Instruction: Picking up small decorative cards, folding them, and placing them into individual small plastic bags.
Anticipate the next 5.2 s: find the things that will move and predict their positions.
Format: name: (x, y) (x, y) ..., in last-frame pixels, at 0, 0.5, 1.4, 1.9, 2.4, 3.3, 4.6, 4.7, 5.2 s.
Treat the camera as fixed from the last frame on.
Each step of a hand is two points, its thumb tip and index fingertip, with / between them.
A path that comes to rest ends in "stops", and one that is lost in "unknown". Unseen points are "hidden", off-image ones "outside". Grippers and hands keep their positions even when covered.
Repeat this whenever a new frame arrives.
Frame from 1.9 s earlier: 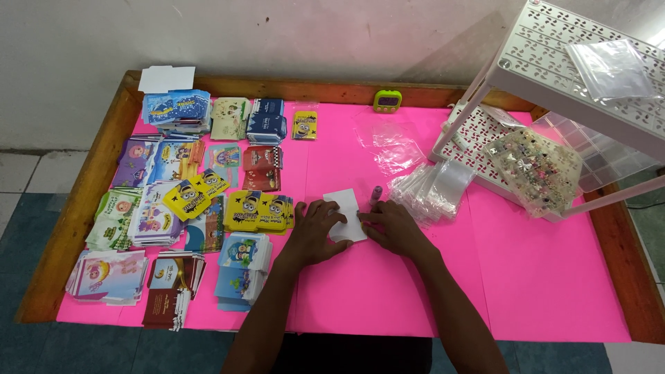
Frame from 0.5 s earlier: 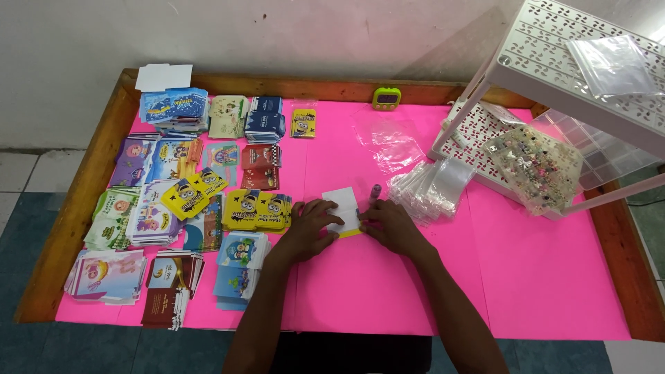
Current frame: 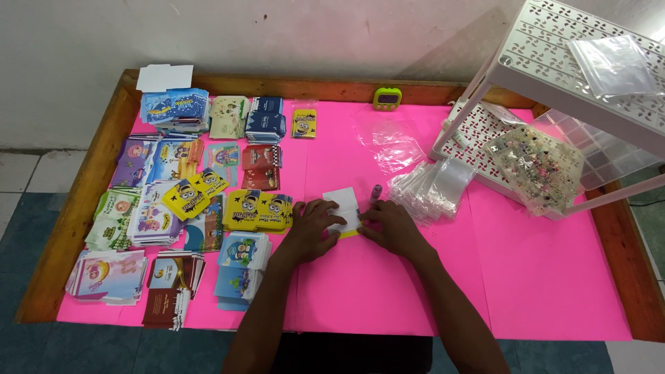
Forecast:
yellow cartoon folding card: (343, 213) (343, 213) (350, 225) (351, 225) (351, 227) (351, 215) stops
left hand: (338, 235)/(343, 224) (342, 214)/(335, 192) (348, 221)/(346, 220) (346, 228)/(348, 224) (344, 224)/(349, 218) (347, 231)/(347, 227) (341, 227)/(345, 225) (343, 232)/(346, 225) (350, 231)/(342, 214)
right hand: (360, 229)/(362, 222) (361, 229)/(360, 221) (365, 230)/(362, 222) (363, 237)/(360, 222) (364, 228)/(359, 207) (358, 232)/(353, 227) stops

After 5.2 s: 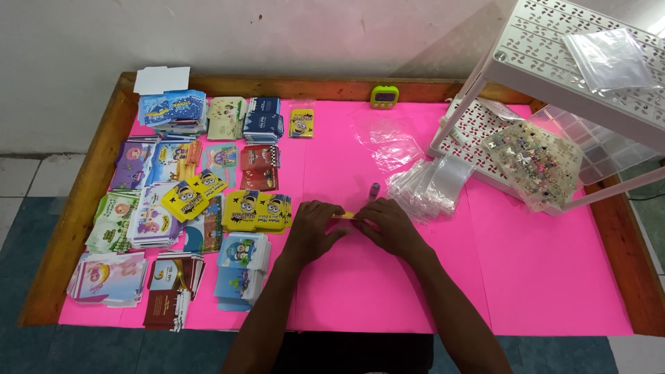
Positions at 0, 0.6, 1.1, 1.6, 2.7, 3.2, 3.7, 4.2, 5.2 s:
yellow cartoon folding card: (348, 216) (342, 212) (343, 211) (344, 210) (363, 201) (359, 202) (355, 202) (356, 200) (361, 214)
purple glue stick: (373, 191) (373, 191) (392, 183) stops
small clear plastic bag: hidden hidden hidden hidden (380, 138) (378, 139) (364, 135) (330, 183) (356, 203)
left hand: (349, 229)/(341, 213) (338, 216)/(337, 212) (338, 218)/(337, 212) (338, 217)/(337, 211) (375, 156)/(379, 154) (368, 157)/(373, 149) (353, 131)/(350, 126) (322, 176)/(316, 167) (362, 222)/(365, 202)
right hand: (354, 224)/(354, 221) (364, 196)/(385, 179) (387, 183)/(395, 187) (377, 194)/(400, 178) (364, 210)/(372, 215) (362, 209)/(368, 214) (360, 209)/(364, 209) (363, 205)/(361, 202) (374, 204)/(364, 209)

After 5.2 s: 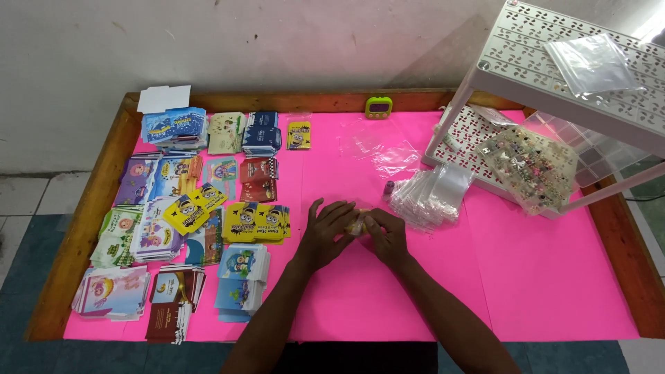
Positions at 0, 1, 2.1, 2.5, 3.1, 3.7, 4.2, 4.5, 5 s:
yellow cartoon folding card: (356, 223) (355, 212) (350, 224) (350, 224) (371, 200) (371, 206) (369, 216) (373, 218) (373, 221)
small clear plastic bag: (351, 213) (348, 214) (348, 215) (347, 216) (341, 216) (356, 230) (358, 232) stops
left hand: (358, 232)/(359, 212) (340, 211)/(348, 208) (336, 211)/(338, 206) (339, 213)/(341, 213) (334, 213)/(333, 212) (346, 228)/(349, 226) (347, 228)/(351, 228) (350, 233)/(352, 230) (351, 233)/(356, 231)
right hand: (369, 213)/(359, 218) (356, 216)/(357, 217) (355, 218)/(356, 223) (353, 219)/(355, 222) (378, 206)/(388, 193) (381, 207)/(389, 186) (376, 215)/(379, 193) stops

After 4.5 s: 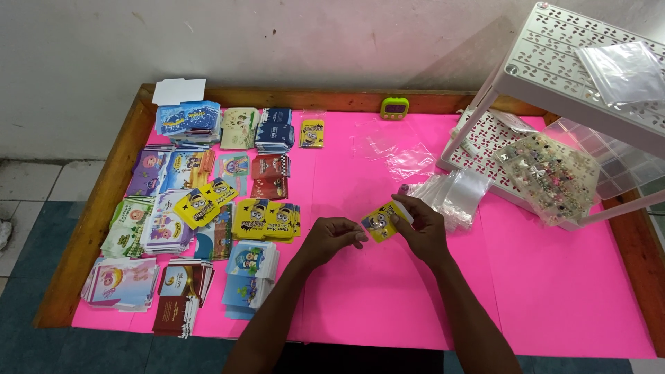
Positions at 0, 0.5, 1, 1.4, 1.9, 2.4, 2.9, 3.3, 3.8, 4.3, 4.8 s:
yellow cartoon folding card: (386, 221) (386, 224) (380, 225) (365, 224) (360, 222) (360, 225) (359, 225) (356, 223) (357, 196) (309, 134) (309, 134)
small clear plastic bag: (371, 237) (371, 238) (369, 236) (364, 227) (361, 220) (362, 221) (361, 219) (358, 218) (359, 192) (309, 130) (310, 129)
left hand: (361, 236)/(364, 232) (363, 235)/(367, 234) (365, 236)/(368, 234) (361, 226)/(364, 225) (359, 224)/(362, 219) (358, 224)/(362, 221) (359, 225)/(359, 219) (352, 215)/(354, 214) (336, 206)/(327, 192) (334, 204)/(333, 200) (332, 207)/(334, 205)
right hand: (392, 217)/(393, 197) (392, 217)/(392, 198) (381, 220)/(381, 209) (380, 216)/(376, 211) (377, 222)/(377, 212) (373, 224)/(375, 208) (371, 220)/(370, 219) (365, 227)/(365, 227) (368, 207)/(370, 207) (321, 137)/(321, 134) (321, 138)/(323, 135)

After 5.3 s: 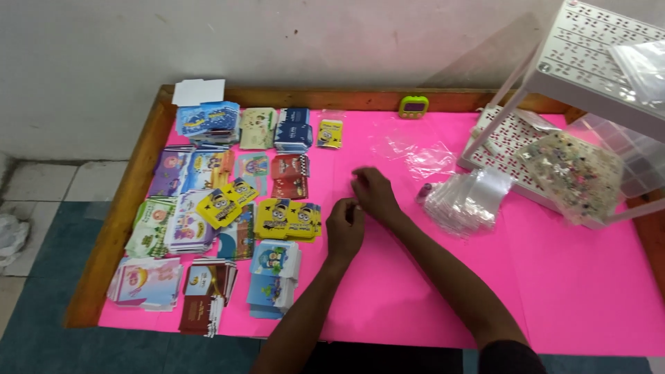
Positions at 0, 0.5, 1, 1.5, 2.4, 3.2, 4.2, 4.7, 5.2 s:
yellow cartoon folding card: (291, 219) (291, 219) (290, 215) (293, 215) (326, 192) (383, 219) stops
purple glue stick: (424, 191) (424, 191) (424, 191) (424, 191) (424, 191) (424, 191) (424, 191) (408, 206) (409, 200)
left hand: (357, 208)/(357, 203) (367, 214)/(370, 207) (320, 217)/(304, 208) (309, 211)/(302, 214) (353, 207)/(350, 205) (378, 221)/(378, 215) (388, 237)/(382, 220) (384, 230)/(382, 220) (383, 231)/(382, 221)
right hand: (356, 182)/(354, 172) (385, 224)/(380, 219) (387, 225)/(381, 220) (386, 226)/(381, 221) (387, 226)/(387, 207) (388, 222)/(400, 203) (415, 198)/(445, 189) (404, 209)/(409, 198) (406, 204)/(412, 195)

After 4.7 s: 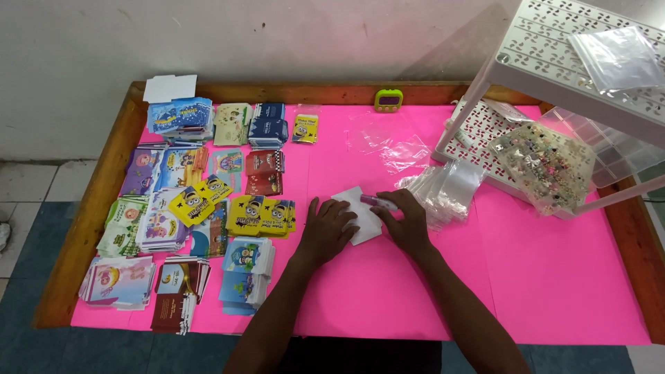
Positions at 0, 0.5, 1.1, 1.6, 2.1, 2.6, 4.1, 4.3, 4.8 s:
purple glue stick: (378, 203) (379, 196) (377, 199) (379, 206) (380, 201) (366, 220) (379, 201) (380, 203) (364, 224)
right hand: (373, 206)/(378, 194) (375, 200)/(381, 191) (371, 204)/(374, 195) (374, 215)/(377, 205) (377, 207)/(378, 196) (362, 227)/(363, 217) (376, 205)/(377, 194) (374, 210)/(376, 199) (360, 232)/(362, 222)

